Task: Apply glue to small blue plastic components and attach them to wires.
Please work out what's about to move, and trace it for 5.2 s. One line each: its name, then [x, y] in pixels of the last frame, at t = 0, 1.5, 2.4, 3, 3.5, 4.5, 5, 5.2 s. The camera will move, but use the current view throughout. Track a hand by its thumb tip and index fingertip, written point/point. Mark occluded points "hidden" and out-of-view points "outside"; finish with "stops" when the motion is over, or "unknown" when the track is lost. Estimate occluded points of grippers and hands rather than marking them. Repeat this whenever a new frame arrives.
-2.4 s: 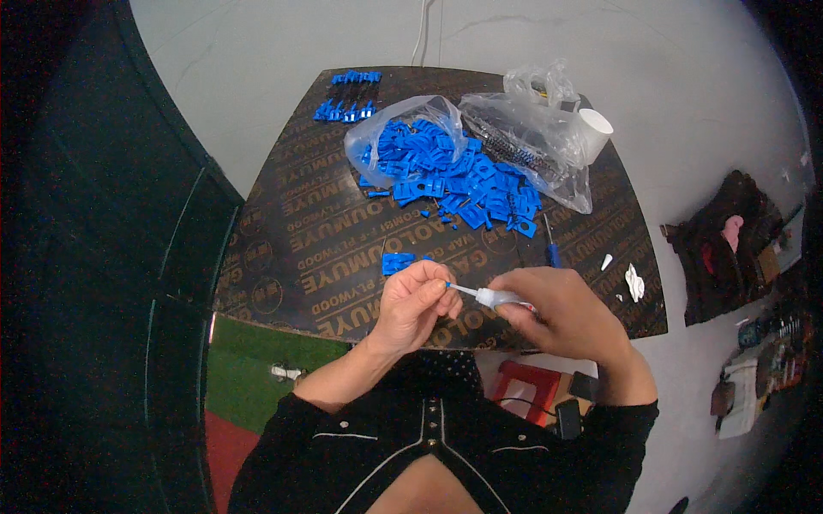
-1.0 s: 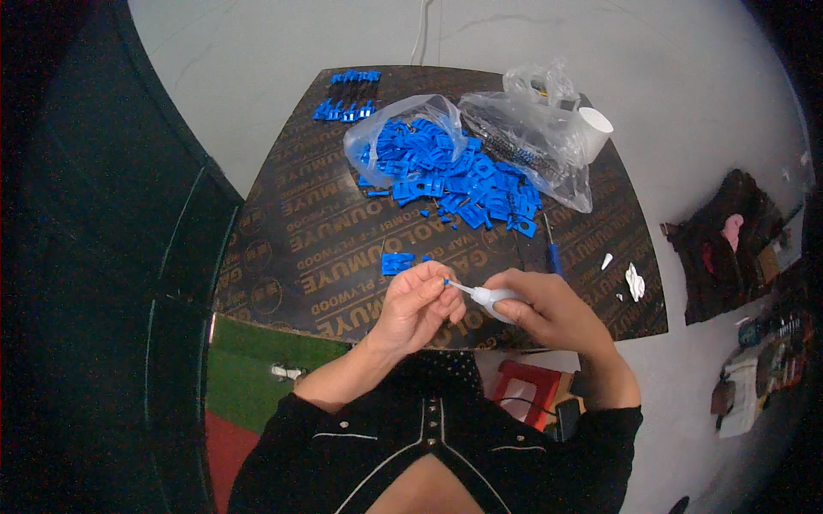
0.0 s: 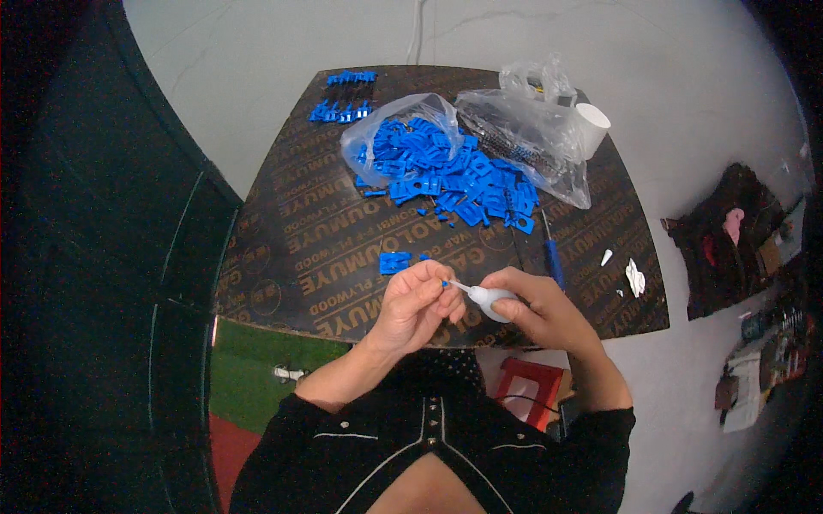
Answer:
white glue bottle: [490, 301] [479, 302] [477, 298] [471, 306] [470, 306] [479, 299] [475, 293] [476, 292]
small blue plastic cap: [445, 284] [432, 277] [428, 279] [420, 289] [425, 289] [434, 283] stops
left hand: [434, 279]/[448, 283] [420, 274]/[433, 276] [417, 276]/[433, 276] [408, 290]/[425, 287] [414, 288]/[429, 284] [423, 282]/[432, 281] [424, 279]/[437, 275] [426, 276]/[438, 275]

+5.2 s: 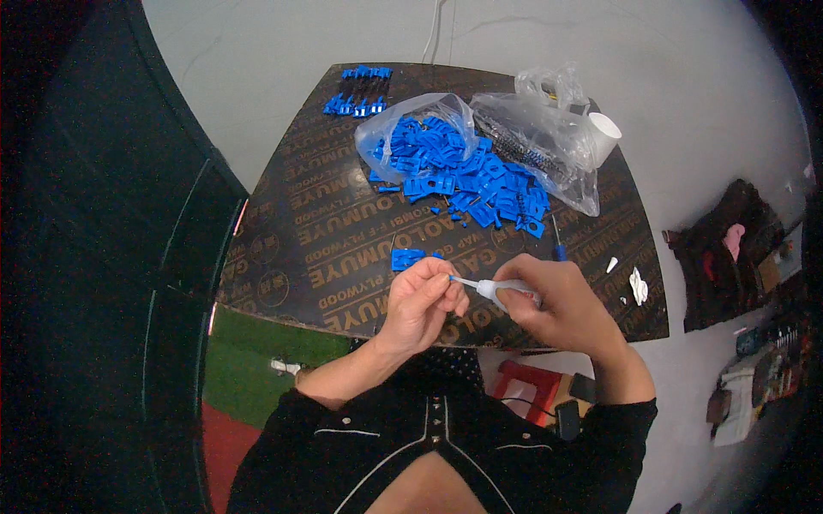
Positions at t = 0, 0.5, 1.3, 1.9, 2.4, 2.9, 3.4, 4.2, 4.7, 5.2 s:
white glue bottle: [500, 290] [496, 292] [585, 233] stops
small blue plastic cap: [450, 278] [447, 274] [449, 271] [437, 263] [438, 263] [432, 265] [435, 264] [438, 269] stops
black coiled wire: hidden hidden hidden hidden hidden hidden [559, 232] [553, 292] stops
left hand: [440, 275]/[452, 274] [437, 272]/[451, 271] [440, 270]/[449, 275] [428, 263]/[440, 263] [427, 262]/[438, 265] [423, 265]/[434, 267] [428, 261]/[438, 267] [428, 267]/[443, 264] stops
right hand: [504, 296]/[505, 283] [502, 300]/[497, 284] [584, 233]/[587, 226] [575, 239]/[586, 235] [551, 245]/[553, 244] [522, 219]/[534, 219] [533, 236]/[532, 236] [511, 285]/[511, 274] stops

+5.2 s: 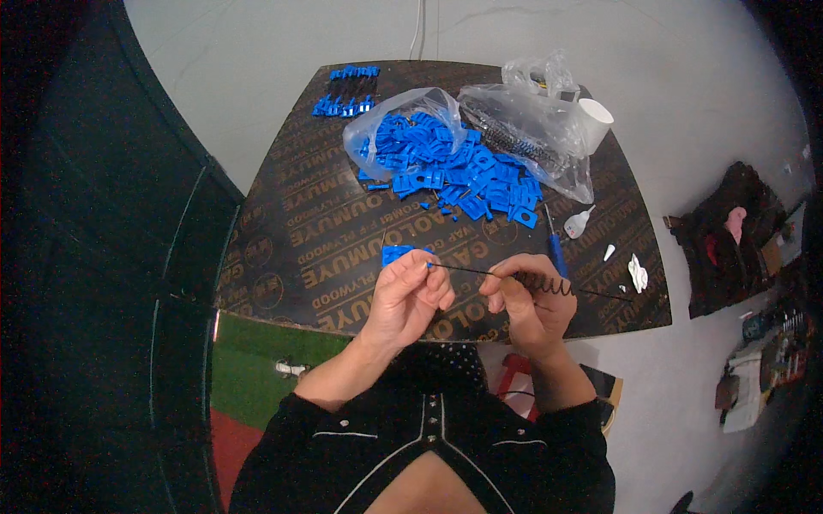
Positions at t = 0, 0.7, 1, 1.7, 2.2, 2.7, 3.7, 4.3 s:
small blue plastic cap: [430, 265] [429, 267] [435, 269] [426, 215] [435, 196] [435, 201] stops
black coiled wire: [544, 283] [544, 281] [527, 254] [523, 182] [507, 169] [506, 190] [515, 194] [515, 194]
left hand: [417, 264]/[433, 263] [421, 265]/[433, 264] [426, 266]/[436, 267] [419, 211]/[421, 221] [423, 190]/[431, 195] [417, 205]/[429, 204] stops
right hand: [501, 279]/[497, 268] [499, 278]/[495, 269] [495, 259]/[489, 255] [502, 181]/[492, 189] [485, 169]/[479, 172] [483, 189]/[479, 190] [492, 192]/[490, 192] [494, 192]/[490, 193]

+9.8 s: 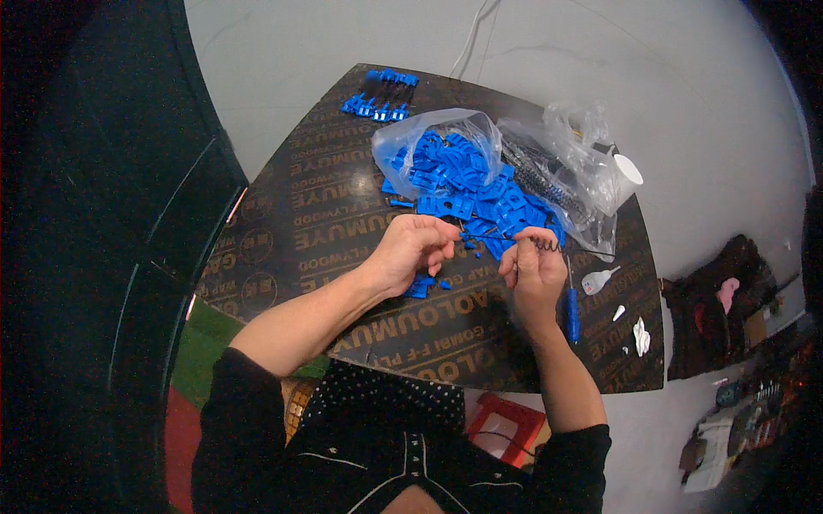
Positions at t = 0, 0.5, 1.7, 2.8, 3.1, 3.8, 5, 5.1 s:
small blue plastic cap: [463, 235] [461, 234] hidden hidden hidden [610, 204] [620, 213] [620, 213]
black coiled wire: [545, 244] [546, 241] [531, 241] [514, 235] [514, 234] [535, 238] stops
small blue plastic cap: [445, 284] [445, 284] [445, 284] [445, 284] [449, 275] [460, 251] [463, 262] [464, 262]
left hand: [445, 233]/[456, 237] [443, 233]/[455, 234] [436, 206]/[434, 236] [431, 297]/[440, 272] [439, 292]/[441, 280] [458, 256]/[466, 248] [458, 270]/[462, 262] [458, 270]/[462, 263]
right hand: [523, 238]/[518, 236] [525, 235]/[519, 234] [518, 237]/[519, 220] [519, 244]/[515, 215] [515, 238]/[518, 214] [532, 230]/[535, 218] [525, 238]/[531, 227] [525, 238]/[531, 227]

